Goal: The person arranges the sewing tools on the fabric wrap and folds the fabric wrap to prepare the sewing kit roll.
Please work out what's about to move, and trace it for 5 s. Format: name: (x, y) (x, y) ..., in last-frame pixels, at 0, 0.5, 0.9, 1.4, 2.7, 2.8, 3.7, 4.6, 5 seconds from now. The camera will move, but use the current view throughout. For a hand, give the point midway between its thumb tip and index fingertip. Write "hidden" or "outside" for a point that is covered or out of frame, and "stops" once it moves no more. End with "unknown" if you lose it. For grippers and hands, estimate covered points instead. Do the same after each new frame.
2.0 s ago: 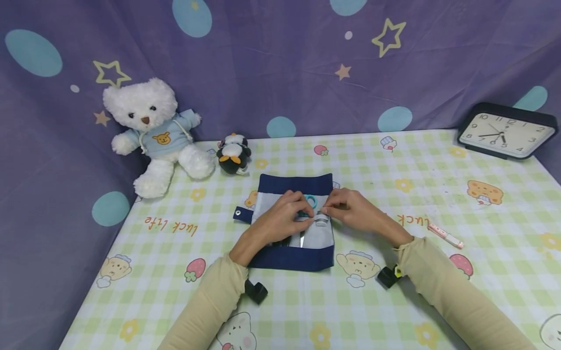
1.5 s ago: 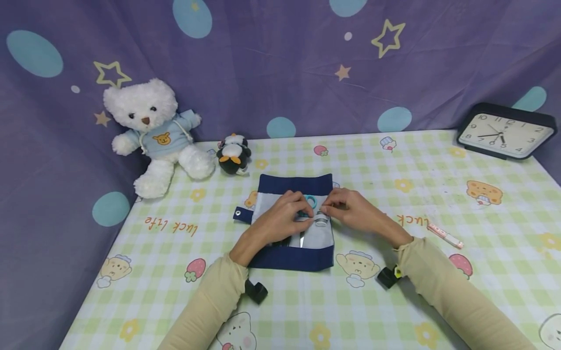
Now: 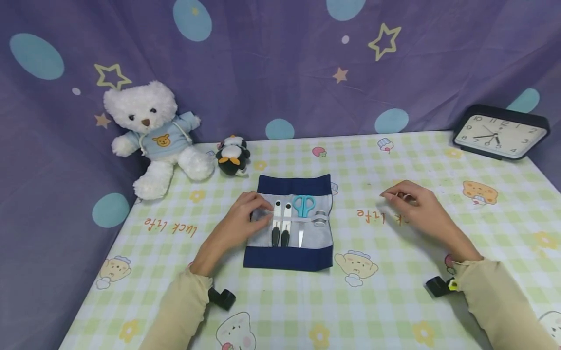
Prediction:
pink and white seam ripper: (441, 234) (441, 234) (441, 234) (441, 234) (441, 230) (440, 229) (423, 214) (382, 204) (358, 199)
left hand: (266, 216) (252, 215) (248, 216) (246, 219) (248, 220) stops
right hand: (378, 196) (411, 201) (432, 213) (445, 230) (448, 231) (447, 229) (428, 211) (385, 198) (362, 193)

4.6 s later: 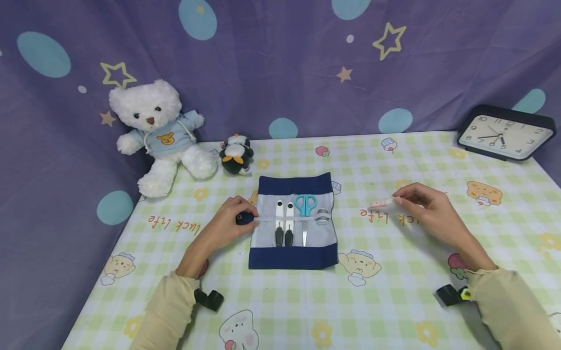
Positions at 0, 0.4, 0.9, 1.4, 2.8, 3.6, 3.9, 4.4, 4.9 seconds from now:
pink and white seam ripper: (386, 203) (362, 199) (340, 192) (323, 184) (273, 185) (269, 203) stops
right hand: (388, 198) (365, 192) (343, 186) (324, 179) (271, 178) (263, 192) stops

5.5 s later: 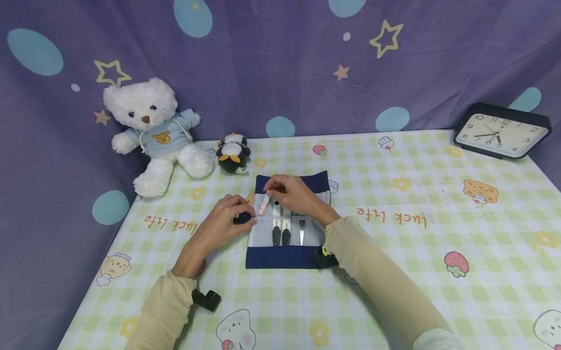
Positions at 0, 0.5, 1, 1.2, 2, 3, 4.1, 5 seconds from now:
pink and white seam ripper: (265, 203) (264, 204) (262, 205) (262, 206) (261, 206) (259, 208) (259, 211) (258, 214)
right hand: (259, 192) (258, 193) (256, 195) (256, 195) (254, 195) (250, 197) (252, 200) (251, 204)

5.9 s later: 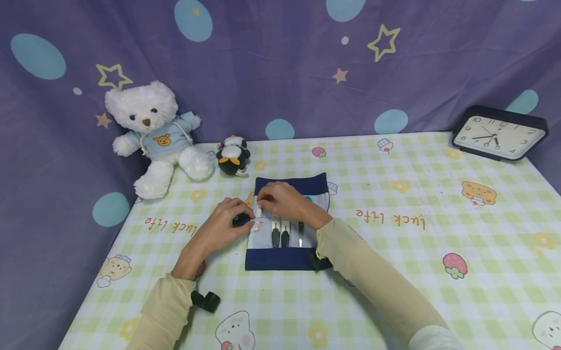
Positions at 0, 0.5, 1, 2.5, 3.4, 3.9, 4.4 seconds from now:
navy fabric tool wrap with gray lining: (290, 225) (290, 224) (291, 223) (291, 223) (294, 222) (300, 215) (303, 212)
pink and white seam ripper: (258, 217) (258, 217) (258, 217) (258, 217) (265, 208) (276, 195) (287, 188)
left hand: (248, 221) (246, 214) (229, 211) (241, 269) (232, 253) (235, 226) (240, 208)
right hand: (251, 203) (270, 186) (310, 172) (315, 174) (334, 186) (348, 194) (355, 208)

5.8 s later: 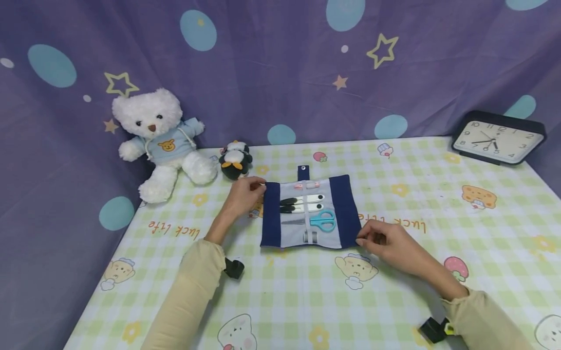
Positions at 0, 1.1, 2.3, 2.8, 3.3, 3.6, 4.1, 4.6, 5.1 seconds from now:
left hand: (260, 184) (264, 197) (263, 246) (262, 235) (261, 225) (261, 222) (262, 220) (266, 219) (275, 228)
right hand: (351, 243) (349, 244) (346, 244) (348, 233) (346, 220) (346, 217) stops

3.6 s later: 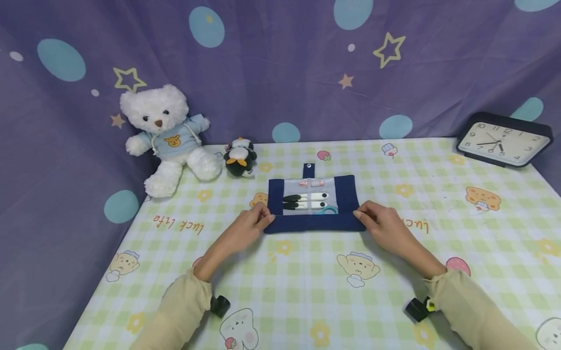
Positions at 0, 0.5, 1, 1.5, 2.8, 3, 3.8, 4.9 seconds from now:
navy fabric tool wrap with gray lining: (312, 206) (312, 205) (312, 205) (312, 204) (312, 201) (312, 199) stops
left hand: (265, 219) (266, 217) (269, 215) (278, 225) (271, 216) (270, 212) (268, 197) (267, 199)
right hand: (348, 215) (348, 214) (347, 214) (345, 216) (340, 216) (341, 213) (341, 196) (341, 196)

